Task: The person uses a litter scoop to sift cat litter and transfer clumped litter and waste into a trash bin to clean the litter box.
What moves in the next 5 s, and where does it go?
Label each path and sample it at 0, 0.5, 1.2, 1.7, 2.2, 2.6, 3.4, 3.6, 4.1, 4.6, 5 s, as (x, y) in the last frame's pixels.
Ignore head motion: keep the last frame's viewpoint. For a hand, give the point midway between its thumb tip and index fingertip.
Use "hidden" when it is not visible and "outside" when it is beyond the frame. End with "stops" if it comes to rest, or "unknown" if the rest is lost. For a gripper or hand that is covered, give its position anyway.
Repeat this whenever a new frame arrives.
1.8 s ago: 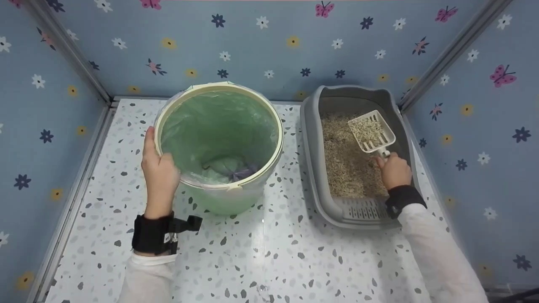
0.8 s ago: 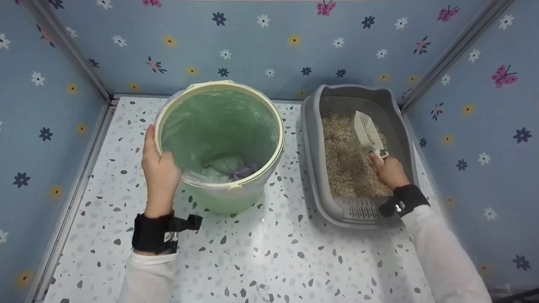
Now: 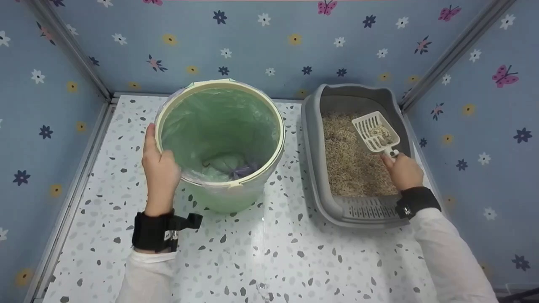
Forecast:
white slotted litter scoop: (376, 135) (371, 141) (376, 135) (371, 114) (329, 95) (289, 97) (251, 122) (254, 120) (300, 92) (353, 93) (362, 123)
right hand: (382, 158) (383, 160) (382, 154) (386, 135) (353, 118) (319, 114) (283, 110) (296, 107) (330, 110) (367, 123) (372, 144)

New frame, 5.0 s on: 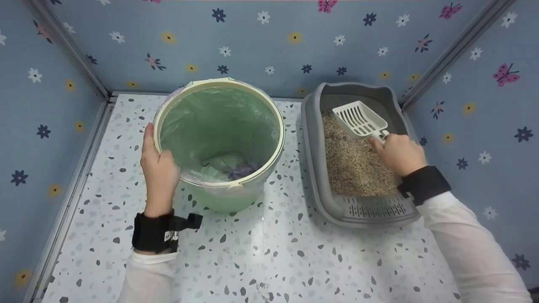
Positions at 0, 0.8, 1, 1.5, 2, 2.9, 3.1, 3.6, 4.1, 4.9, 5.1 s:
white slotted litter scoop: (362, 122) (350, 162) (346, 163) (343, 160) (341, 155) (338, 151) (337, 150) (338, 146) (339, 142) (355, 125) (358, 124)
right hand: (373, 143) (360, 172) (355, 171) (352, 165) (346, 159) (339, 156) (337, 158) (335, 157) (333, 154) (352, 148) (355, 148)

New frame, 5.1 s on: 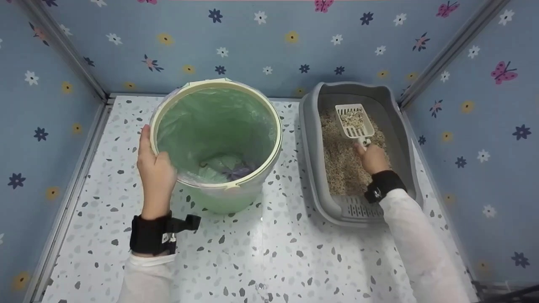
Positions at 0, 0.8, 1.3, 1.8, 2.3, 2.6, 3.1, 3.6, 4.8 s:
white slotted litter scoop: (355, 124) (362, 129) (364, 134) (364, 133) (361, 137) (360, 138) (363, 137) (365, 138) (309, 100)
right hand: (353, 147) (365, 152) (372, 156) (370, 155) (361, 159) (361, 160) (366, 158) (370, 157) (332, 124)

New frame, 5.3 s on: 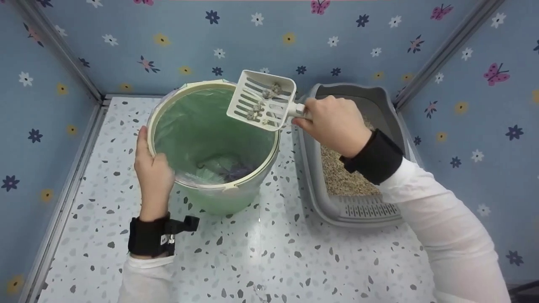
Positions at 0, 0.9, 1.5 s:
white slotted litter scoop: (266, 102) (241, 112) (298, 91)
right hand: (295, 114) (284, 96) (340, 91)

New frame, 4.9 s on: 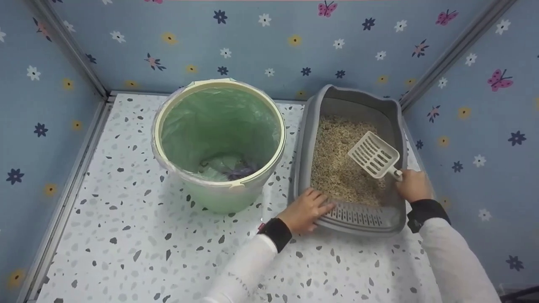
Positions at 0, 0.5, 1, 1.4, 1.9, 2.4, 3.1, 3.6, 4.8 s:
white slotted litter scoop: (376, 157) (375, 159) (374, 157) (380, 138) (381, 136) (383, 133) (392, 140) (396, 148) (395, 139)
left hand: (322, 210) (306, 209) (309, 209) (334, 220) (349, 226) (346, 222) (332, 224) (318, 220) (354, 229)
right hand: (394, 177) (387, 185) (388, 179) (394, 161) (396, 156) (396, 157) (395, 169) (393, 179) (404, 165)

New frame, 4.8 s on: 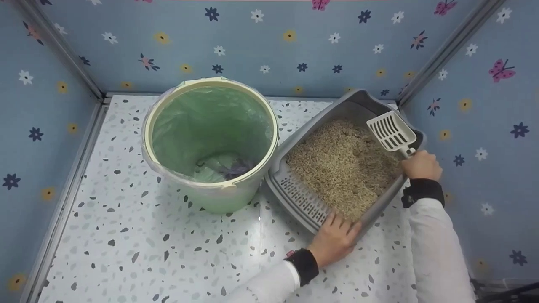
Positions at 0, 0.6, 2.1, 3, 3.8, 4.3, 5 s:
white slotted litter scoop: (393, 134) (397, 134) (396, 152) (404, 150) (403, 159) (399, 160) (393, 154)
left hand: (353, 227) (351, 225) (315, 222) (329, 207) (317, 209) (317, 209) (214, 181)
right hand: (403, 160) (402, 162) (398, 183) (412, 178) (412, 186) (405, 188) (407, 174)

